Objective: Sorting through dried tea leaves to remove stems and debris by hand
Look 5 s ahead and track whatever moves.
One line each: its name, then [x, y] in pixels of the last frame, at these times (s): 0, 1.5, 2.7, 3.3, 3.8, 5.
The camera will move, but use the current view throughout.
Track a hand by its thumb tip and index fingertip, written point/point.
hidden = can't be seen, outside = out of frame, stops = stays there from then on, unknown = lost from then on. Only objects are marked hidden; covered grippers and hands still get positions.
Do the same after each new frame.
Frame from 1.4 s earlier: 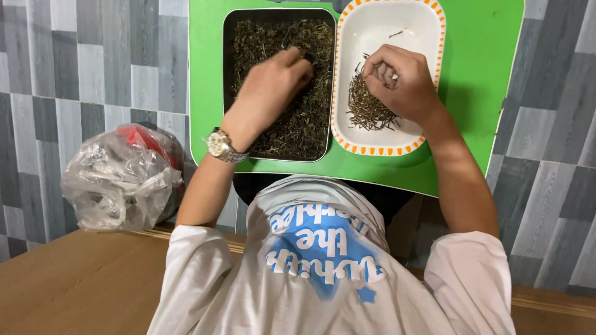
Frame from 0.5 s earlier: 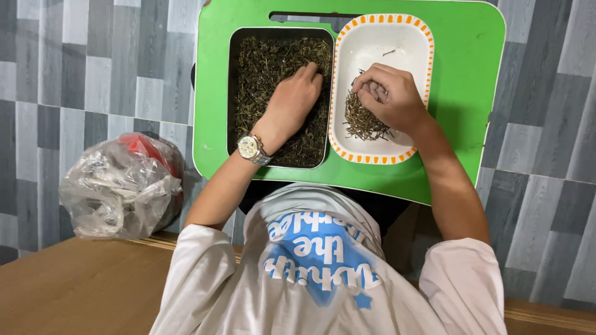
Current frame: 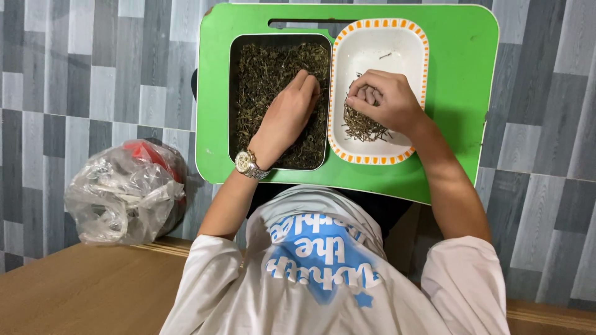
left hand: [314, 94]/[313, 96] [253, 94]/[252, 85] [259, 101]/[255, 97] [286, 77]/[283, 79] [334, 93]/[343, 89] [248, 120]/[249, 115]
right hand: [352, 98]/[352, 95] [355, 101]/[354, 99] [355, 89]/[353, 87] [347, 99]/[348, 96] [347, 87]/[356, 94] [348, 96]/[349, 94]

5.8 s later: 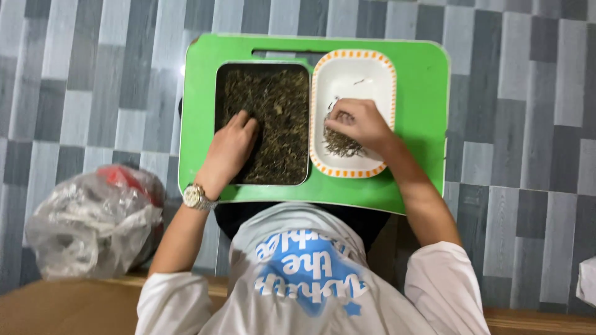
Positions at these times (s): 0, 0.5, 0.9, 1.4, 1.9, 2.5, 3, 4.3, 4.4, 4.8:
left hand: [252, 135]/[250, 132] [255, 138]/[251, 136] [254, 136]/[254, 134] [254, 143]/[257, 136] [236, 138]/[231, 106] [238, 139]/[229, 107] [232, 138]/[220, 105] [232, 140]/[219, 111] [232, 140]/[218, 111] [218, 117]/[221, 114]
right hand: [330, 124]/[334, 124] [371, 77]/[384, 55] [366, 80]/[387, 49] [374, 83]/[392, 49] [387, 124]/[399, 91] [390, 133]/[402, 104] [385, 140]/[391, 131] [370, 141]/[372, 130] [362, 141]/[361, 132] [403, 138]/[403, 127]

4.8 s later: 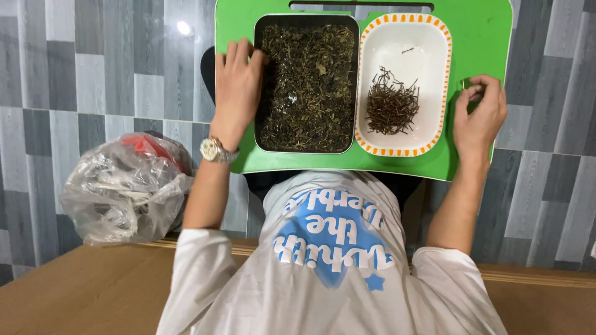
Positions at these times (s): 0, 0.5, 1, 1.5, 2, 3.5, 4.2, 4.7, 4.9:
left hand: [253, 65]/[256, 61] [266, 62]/[264, 58] [266, 61]/[268, 59] [271, 69]/[276, 67] [290, 95]/[289, 94] [285, 132]/[280, 133] [259, 130]/[255, 117] [268, 129]/[260, 119] [262, 125]/[255, 115]
right hand: [468, 95]/[472, 81] [466, 89]/[467, 86] [442, 100]/[444, 89] [463, 97]/[466, 77] [426, 100]/[423, 99] [421, 104]/[424, 101] [280, 109]/[280, 104] [286, 107]/[286, 102] [293, 111]/[293, 108]

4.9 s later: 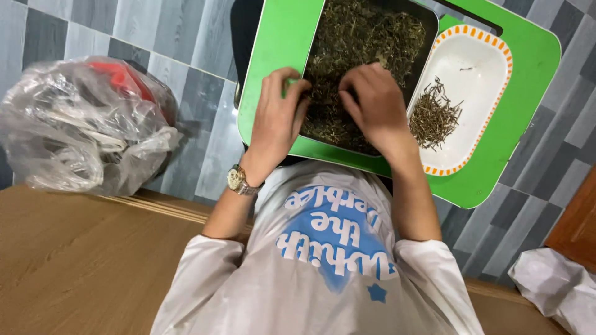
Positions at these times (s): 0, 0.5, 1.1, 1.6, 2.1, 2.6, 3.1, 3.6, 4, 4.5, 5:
left hand: [309, 98]/[310, 85] [320, 90]/[316, 83] [349, 102]/[352, 107] [365, 107]/[366, 105] [376, 104]/[375, 103] [378, 104]/[377, 103] [381, 103]/[380, 101] [361, 123]/[366, 118] [343, 63]/[345, 59] [340, 57]/[348, 58] [345, 56]/[344, 60]
right hand: [341, 91]/[344, 89] [374, 102]/[378, 88] [382, 99]/[381, 93] [390, 97]/[392, 96] [385, 98]/[389, 98] [382, 99]/[390, 101] [381, 102]/[385, 95] [382, 116]/[385, 111] [457, 119]/[454, 118] [538, 54]/[550, 46] [584, 23]/outside

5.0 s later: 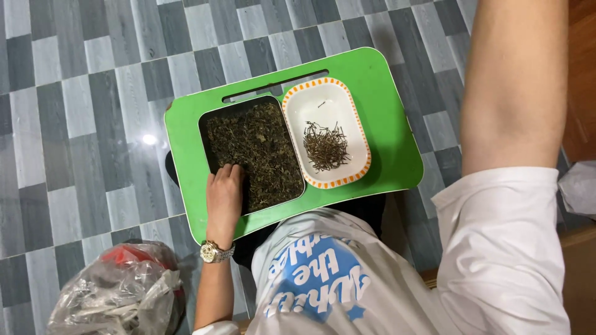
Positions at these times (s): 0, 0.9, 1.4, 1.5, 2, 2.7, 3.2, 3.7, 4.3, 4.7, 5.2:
left hand: [239, 173]/[241, 176] [244, 186]/[239, 186] [251, 191]/[246, 199] [250, 187]/[247, 195] [222, 166]/[220, 164] [224, 169]/[220, 170] [222, 172]/[218, 170] [230, 173]/[227, 172] [235, 176]/[231, 174] [228, 174]/[228, 177] [242, 181]/[232, 173]
right hand: [340, 64]/[341, 55] [261, 100]/[259, 92] [255, 186]/[257, 188] [261, 182]/[264, 184] [324, 160]/[328, 157] [238, 150]/[235, 143] [233, 149]/[231, 146] [238, 169]/[235, 166] [247, 164]/[246, 164] [294, 143]/[299, 144] [319, 153]/[325, 150]

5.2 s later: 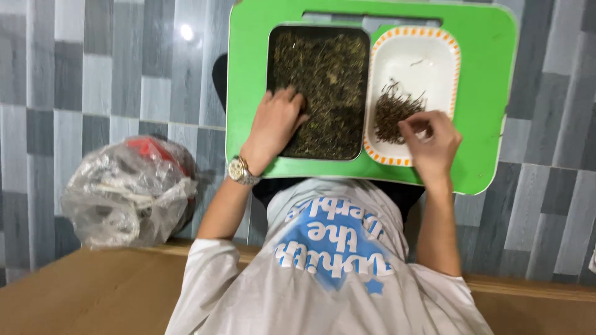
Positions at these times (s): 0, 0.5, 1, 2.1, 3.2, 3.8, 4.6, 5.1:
left hand: [305, 119]/[299, 107] [293, 112]/[299, 106] [295, 112]/[302, 109] [314, 117]/[318, 113] [311, 117]/[312, 110] [312, 120]/[315, 113] [293, 119]/[301, 113] [302, 119]/[299, 120]
right hand: [399, 123]/[409, 122] [387, 128]/[390, 130] [372, 134]/[377, 135] [321, 118]/[318, 115] [320, 115]/[319, 109] [321, 115]/[322, 113] [404, 126]/[410, 128] [401, 127]/[402, 132]

